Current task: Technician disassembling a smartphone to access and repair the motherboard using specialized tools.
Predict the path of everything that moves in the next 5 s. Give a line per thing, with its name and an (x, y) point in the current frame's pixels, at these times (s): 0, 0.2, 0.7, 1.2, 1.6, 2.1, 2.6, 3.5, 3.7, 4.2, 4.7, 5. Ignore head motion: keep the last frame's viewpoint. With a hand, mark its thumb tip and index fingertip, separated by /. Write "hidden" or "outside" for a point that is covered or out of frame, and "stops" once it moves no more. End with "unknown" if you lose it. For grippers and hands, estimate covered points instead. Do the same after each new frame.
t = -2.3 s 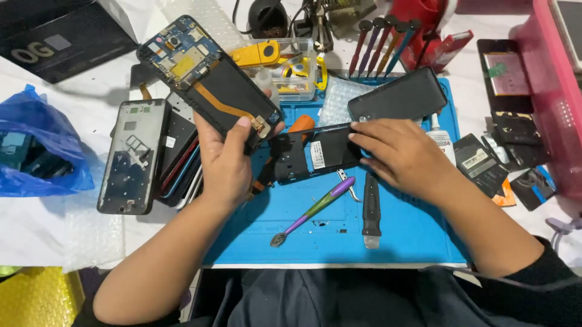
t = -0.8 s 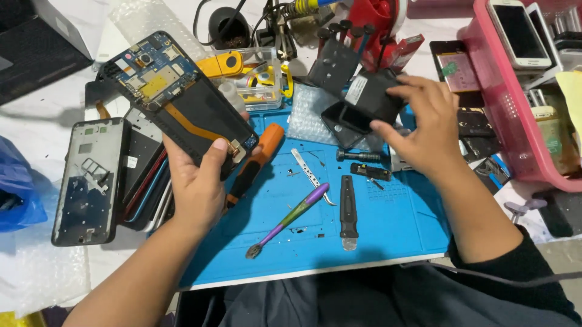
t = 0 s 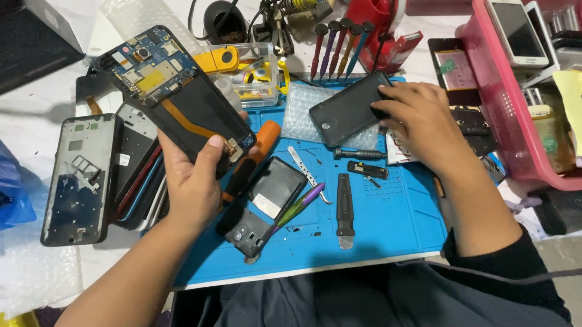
phone display chassis with orange ribbon cable: (177, 100) (177, 102) (175, 99) (176, 99) (180, 100) (183, 99) (186, 99) (193, 106) (194, 108) (216, 115) (223, 112) (202, 100)
blue phone motherboard: (150, 66) (150, 68) (149, 66) (150, 66) (155, 65) (159, 66) (163, 66) (168, 69) (173, 71) (198, 78) (209, 76) (179, 62)
black phone midframe with white sticker: (262, 205) (262, 205) (262, 205) (262, 205) (262, 205) (262, 205) (262, 205) (262, 205) (262, 205) (262, 205) (264, 209) (289, 191)
teal phone back cover with black inside: (352, 108) (341, 110) (337, 112) (357, 84) (357, 90) (359, 93) (344, 101) (339, 111) stops
purple and green toothbrush: (289, 216) (289, 216) (289, 216) (289, 216) (289, 216) (289, 216) (289, 216) (289, 216) (301, 200) (288, 213) (288, 213) (296, 197)
left hand: (217, 140)/(191, 104) (215, 141)/(191, 105) (213, 139)/(188, 105) (216, 139)/(190, 104) (218, 140)/(195, 106) (222, 141)/(200, 107) (222, 139)/(198, 106) (227, 141)/(203, 109) (228, 141)/(207, 110) (233, 151)/(223, 119) (235, 146)/(228, 112) (227, 137)/(210, 106)
right hand: (383, 125)/(375, 104) (382, 117)/(374, 114) (372, 118)/(369, 119) (399, 103)/(401, 94) (401, 99)/(397, 93) (407, 95)/(405, 93) (384, 112)/(382, 108) (330, 199)/(333, 189) (352, 165)/(347, 155) (309, 186)/(287, 186) (299, 184)/(294, 186) (328, 191)/(329, 183)

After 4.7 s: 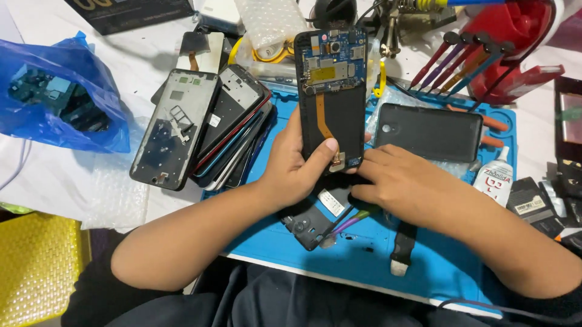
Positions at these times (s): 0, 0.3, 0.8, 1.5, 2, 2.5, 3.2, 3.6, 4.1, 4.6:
phone display chassis with orange ribbon cable: (332, 102) (316, 84) (328, 83) (404, 127) (426, 172) (407, 191) (413, 198) (401, 189) (372, 134) (388, 163)
blue phone motherboard: (333, 62) (309, 40) (321, 35) (426, 77) (453, 144) (425, 161) (433, 168) (424, 156) (373, 91) (399, 131)
black phone midframe with white sticker: (326, 207) (362, 198) (353, 195) (382, 166) stops
black pry tool with metal blade: (405, 242) (405, 242) (405, 242) (405, 242) (405, 242) (405, 242) (405, 242) (405, 242) (404, 237) (514, 161)
purple and green toothbrush: (355, 219) (368, 207) (353, 226) stops
left hand: (334, 140)/(334, 103) (329, 128)/(319, 92) (308, 123)/(326, 73) (360, 113)/(425, 147) (408, 182)/(420, 207) (405, 170)/(418, 219) (406, 178)/(425, 227) (383, 166)/(421, 203) (337, 110)/(406, 118) (359, 128)/(419, 151)
right hand: (367, 193)/(362, 193) (402, 211)/(406, 204) (391, 204)/(396, 201) (419, 188)/(436, 161) (443, 167)/(496, 129) (428, 181)/(465, 163) (439, 188)/(496, 193) (437, 181)/(485, 177) (424, 238)/(410, 225) (528, 172)/(562, 137)

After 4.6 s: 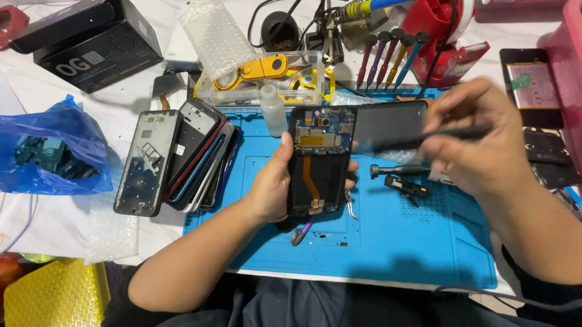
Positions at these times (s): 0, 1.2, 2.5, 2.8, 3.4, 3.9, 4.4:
phone display chassis with orange ribbon cable: (321, 160) (351, 196) (340, 197) (342, 201) (341, 199) (334, 182) (331, 177)
blue phone motherboard: (324, 131) (366, 185) (360, 179) (366, 185) (362, 181) (351, 163) (351, 163)
black pry tool with metal blade: (423, 139) (444, 153) (432, 154) (431, 148) (436, 146) (436, 141) (431, 153)
left hand: (285, 134)/(350, 144) (334, 178)/(370, 197) (324, 160)/(370, 187) (328, 166)/(369, 195) (328, 160)/(370, 198) (309, 146)/(364, 173) (317, 150)/(358, 140)
right hand: (426, 147)/(444, 112) (420, 159)/(417, 146) (406, 158)/(411, 142) (411, 149)/(411, 137) (416, 148)/(416, 138) (419, 139)/(416, 132) (387, 159)/(389, 150)

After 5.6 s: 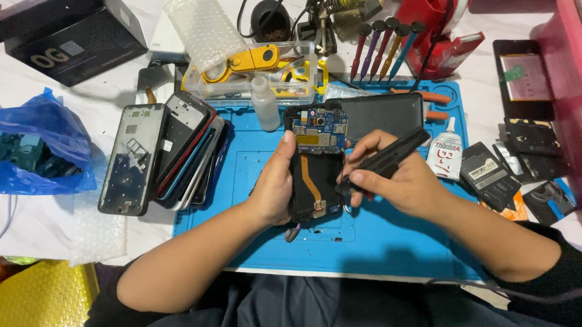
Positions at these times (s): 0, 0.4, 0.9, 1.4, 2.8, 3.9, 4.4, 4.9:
phone display chassis with orange ribbon cable: (316, 164) (316, 167) (321, 169) (322, 167) (327, 172) (325, 171) (332, 185) (336, 186)
blue phone motherboard: (320, 130) (324, 143) (328, 153) (323, 141) (339, 164) (342, 173) (349, 172) (352, 168)
black pry tool with metal blade: (384, 162) (376, 167) (394, 154) (422, 150) (425, 162) (425, 180) (436, 158) (433, 151)
left hand: (289, 134)/(344, 145) (287, 139)/(322, 135) (336, 169)/(340, 153) (336, 175)/(349, 153) (333, 197)/(343, 150) (358, 204)/(345, 152) (340, 191)/(363, 151) (341, 199)/(364, 166)
right hand: (353, 175)/(354, 161) (348, 182)/(346, 176) (351, 180)/(361, 161) (396, 139)/(384, 145) (363, 168)/(374, 160) (358, 184)/(365, 179) (370, 175)/(376, 173) (370, 169)/(371, 166)

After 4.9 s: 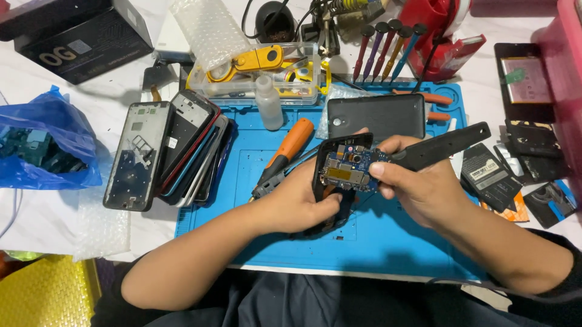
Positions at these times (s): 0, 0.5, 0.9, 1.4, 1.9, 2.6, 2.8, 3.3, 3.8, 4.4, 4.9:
phone display chassis with orange ribbon cable: (336, 183) (345, 160) (346, 157) (347, 158) (339, 169) (355, 169) (346, 178) (359, 226) stops
blue phone motherboard: (353, 167) (365, 138) (367, 135) (369, 137) (377, 133) (433, 92) (411, 103) (364, 149) (350, 162) (336, 166) (333, 173)
black pry tool with metal blade: (432, 150) (440, 135) (441, 134) (450, 138) (469, 122) (510, 80) (490, 91) (441, 133) (429, 140) (430, 161) (395, 189)
left hand: (342, 196)/(365, 164) (333, 167)/(335, 116) (332, 164)/(336, 114) (331, 166)/(335, 116) (332, 168)/(345, 120) (335, 175)/(354, 131) (333, 174)/(348, 129) (348, 182)/(355, 150) (339, 164)/(343, 146) (337, 166)/(339, 156) (344, 172)/(347, 166)
right hand: (370, 168)/(371, 165) (382, 139)/(382, 135) (384, 137)/(385, 131) (386, 140)/(387, 138) (397, 132)/(404, 124) (452, 89)/(458, 92) (434, 103)/(437, 98) (385, 147)/(389, 141) (379, 145)/(373, 138) (380, 149)/(369, 149) (358, 168)/(352, 160)

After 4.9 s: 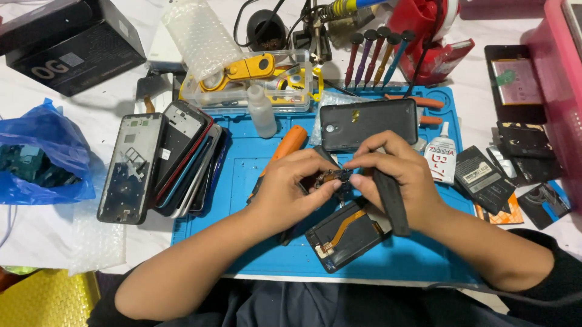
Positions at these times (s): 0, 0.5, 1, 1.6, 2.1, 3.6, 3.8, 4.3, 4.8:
blue phone motherboard: (327, 179) (330, 179) (328, 175) (327, 166) (325, 170) (336, 167) (332, 166) (331, 175) (331, 173)
black pry tool with metal blade: (389, 193) (381, 203) (378, 203) (383, 189) (388, 193) (376, 211) (370, 211) (378, 221) (421, 193)
left hand: (338, 177)/(341, 172) (340, 181)/(343, 172) (333, 171)/(333, 168) (325, 161)/(325, 157) (328, 171)/(326, 157) (334, 181)/(340, 148) (338, 180)/(345, 153) (334, 182)/(344, 155) (338, 180)/(344, 144)
right hand: (352, 173)/(346, 165) (349, 171)/(353, 169) (351, 169)/(353, 167) (351, 163)/(352, 159) (351, 166)/(349, 164) (357, 186)/(358, 166) (364, 187)/(355, 169) (349, 179)/(351, 176) (396, 169)/(393, 159)

